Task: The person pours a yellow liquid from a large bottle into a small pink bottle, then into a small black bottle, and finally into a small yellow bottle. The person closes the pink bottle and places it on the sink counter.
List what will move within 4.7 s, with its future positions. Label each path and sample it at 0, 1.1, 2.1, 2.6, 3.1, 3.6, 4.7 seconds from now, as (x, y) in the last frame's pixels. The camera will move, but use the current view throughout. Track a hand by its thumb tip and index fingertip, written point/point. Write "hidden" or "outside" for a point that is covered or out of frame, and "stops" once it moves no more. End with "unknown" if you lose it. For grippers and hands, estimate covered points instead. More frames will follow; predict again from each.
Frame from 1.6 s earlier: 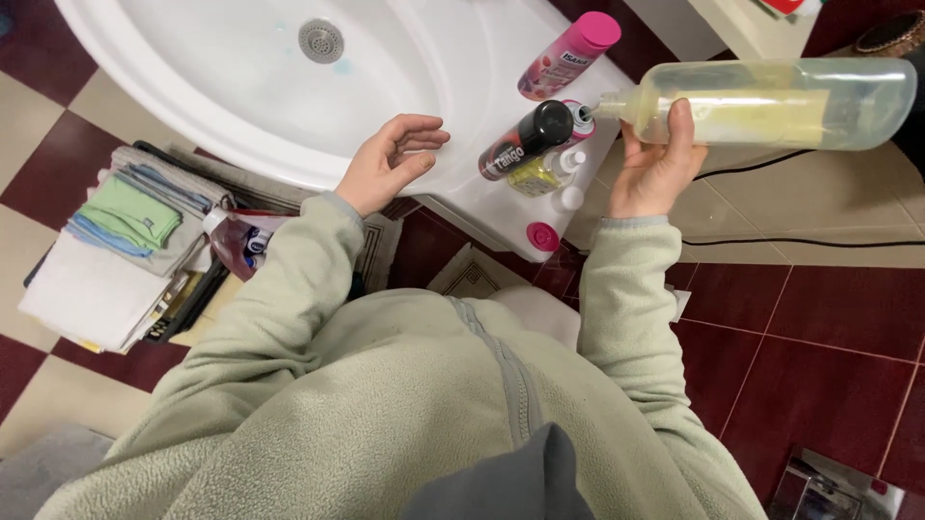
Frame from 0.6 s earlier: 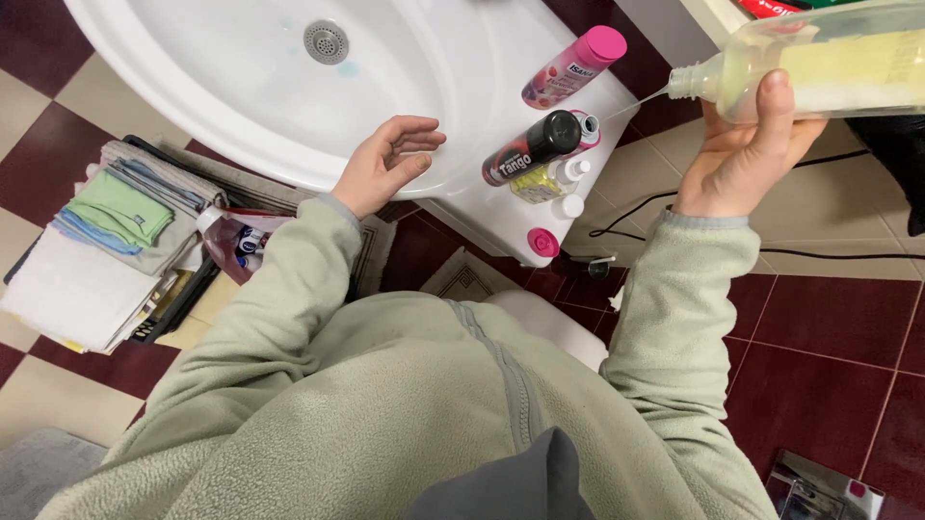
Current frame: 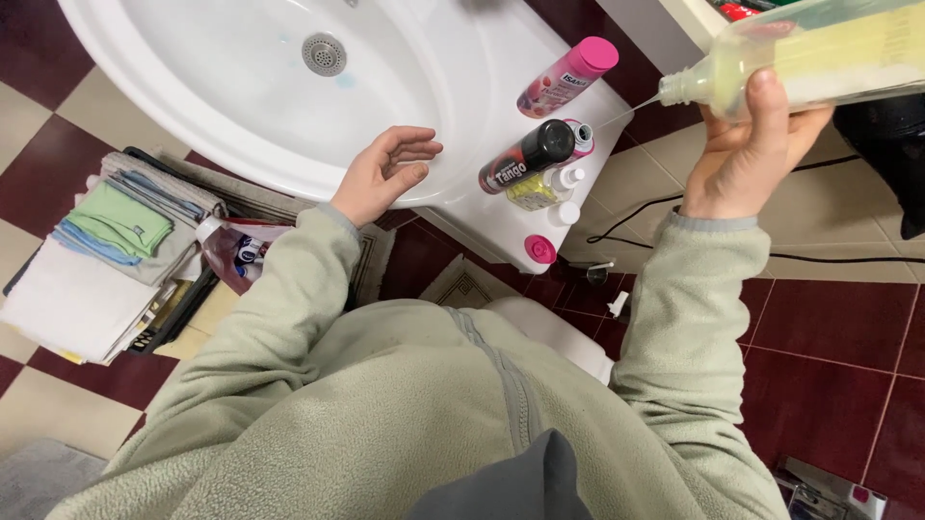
large clear bottle with yellow label: (831, 55) (774, 62) (777, 60) (759, 57) (782, 44) (762, 12) (696, 5)
left hand: (424, 168)/(429, 137) (422, 165)/(427, 134) (423, 163)/(427, 132) (421, 160)/(425, 130) (523, 130)/(532, 74) (707, 100)/(722, 19) (672, 89)/outside
right hand: (757, 78)/(814, 53) (662, 104)/(710, 90) (666, 102)/(719, 84) (643, 108)/(691, 93) (650, 101)/(707, 90) (629, 110)/(700, 56) (597, 239)/(614, 222)

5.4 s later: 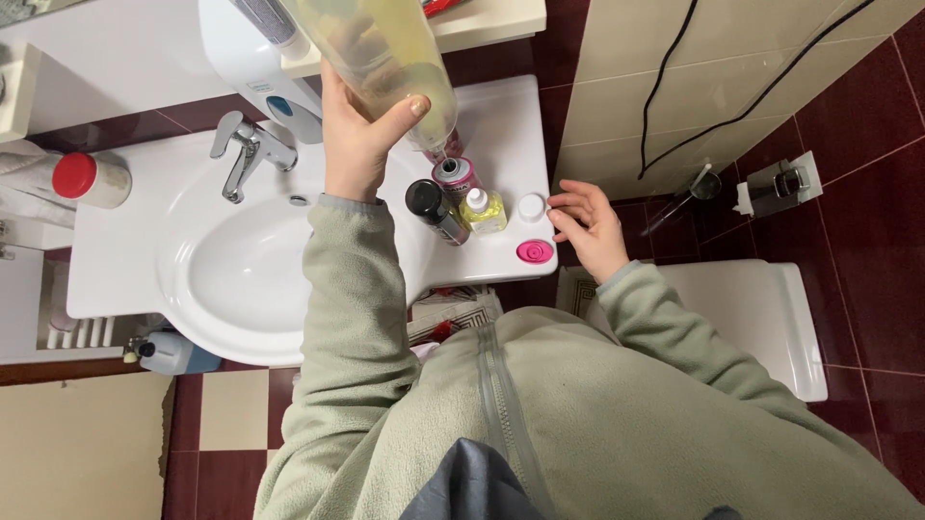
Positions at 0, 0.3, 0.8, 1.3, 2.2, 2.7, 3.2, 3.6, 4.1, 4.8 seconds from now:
large clear bottle with yellow label: (371, 48) (371, 48) (380, 48) (375, 42) (360, 11) (366, 17) (359, 20) (363, 25) (374, 48) (380, 57)
right hand: (552, 217)/(561, 186) (552, 216)/(560, 187) (551, 217)/(559, 188) (553, 219)/(559, 191) (554, 223)/(560, 195) (526, 225)/(523, 202) (447, 201)/(435, 156) (462, 225)/(447, 197) (507, 250)/(507, 246) (508, 263)/(535, 260)

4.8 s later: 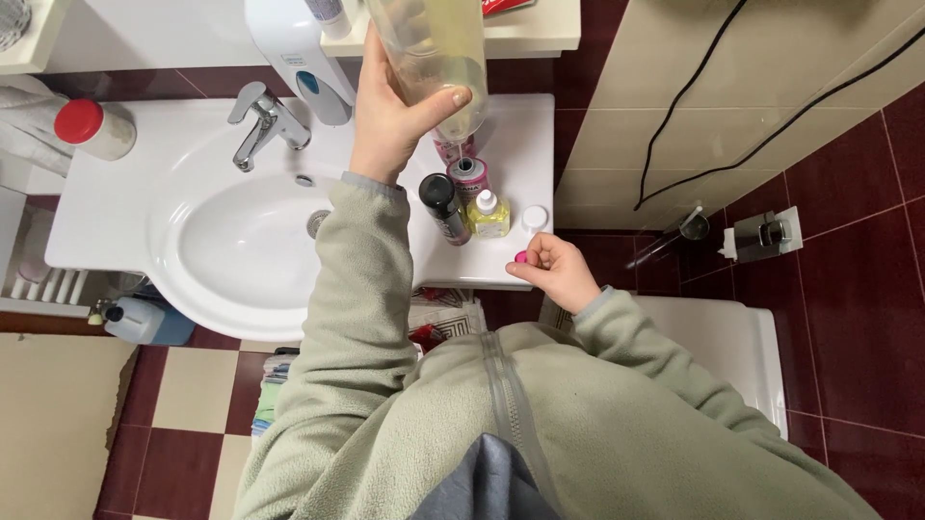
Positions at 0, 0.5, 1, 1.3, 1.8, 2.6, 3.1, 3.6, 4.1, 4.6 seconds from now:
large clear bottle with yellow label: (431, 46) (431, 44) (428, 43) (433, 44) (433, 48) (439, 51) (445, 64) (453, 78) (459, 83) (473, 67)
left hand: (465, 89)/(419, 11) (467, 88)/(420, 11) (466, 93)/(420, 16) (468, 92)/(423, 15) (468, 88)/(422, 11) (472, 91)/(427, 17) (474, 97)/(430, 26) (477, 104)/(440, 48) (479, 101)/(449, 59) (491, 97)/(463, 48)
right hand: (510, 269)/(538, 269) (484, 207)/(474, 161) (455, 201)/(437, 149) (462, 219)/(448, 168) (487, 240)/(471, 195) (527, 208)/(518, 183) (558, 244)/(551, 226) (558, 238)/(552, 220) (476, 145)/(490, 93) (458, 134)/(477, 75)

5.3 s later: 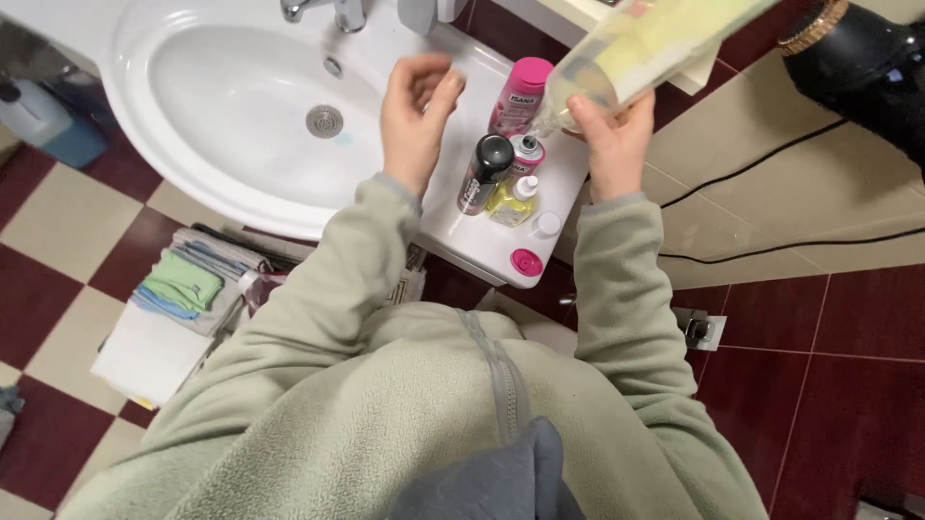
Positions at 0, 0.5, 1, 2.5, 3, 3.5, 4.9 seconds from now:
large clear bottle with yellow label: (665, 36) (699, 43) (700, 49) (635, 153) (640, 142) (641, 136) (669, 232)
white bottle cap: (546, 225) (546, 225) (546, 225) hidden (522, 258) (472, 246) (540, 219)
left hand: (459, 81)/(448, 67) (424, 216)/(420, 216) (481, 247)/(484, 243) (568, 266)/(553, 268) (526, 273)/(532, 246) (483, 260)/(485, 230) (549, 195)/(535, 212)
right hand: (574, 99)/(619, 68) (603, 94)/(631, 88) (606, 90)/(631, 84) (620, 126)/(585, 149) (619, 120)/(585, 145) (593, 123)/(589, 145) (586, 236)/(607, 194)

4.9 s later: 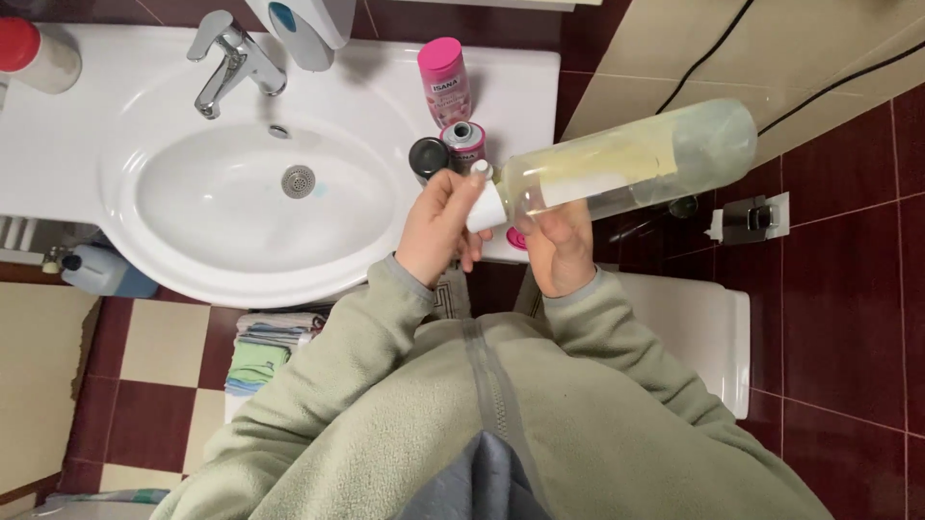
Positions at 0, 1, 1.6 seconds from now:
large clear bottle with yellow label: (624, 162) (646, 172) (665, 182)
white bottle cap: (484, 207) (524, 214) (553, 222)
left hand: (480, 180)/(480, 199) (509, 195)/(515, 193) (554, 225)/(553, 214)
right hand: (535, 205)/(549, 147) (591, 200)/(574, 184) (616, 215)/(587, 190)

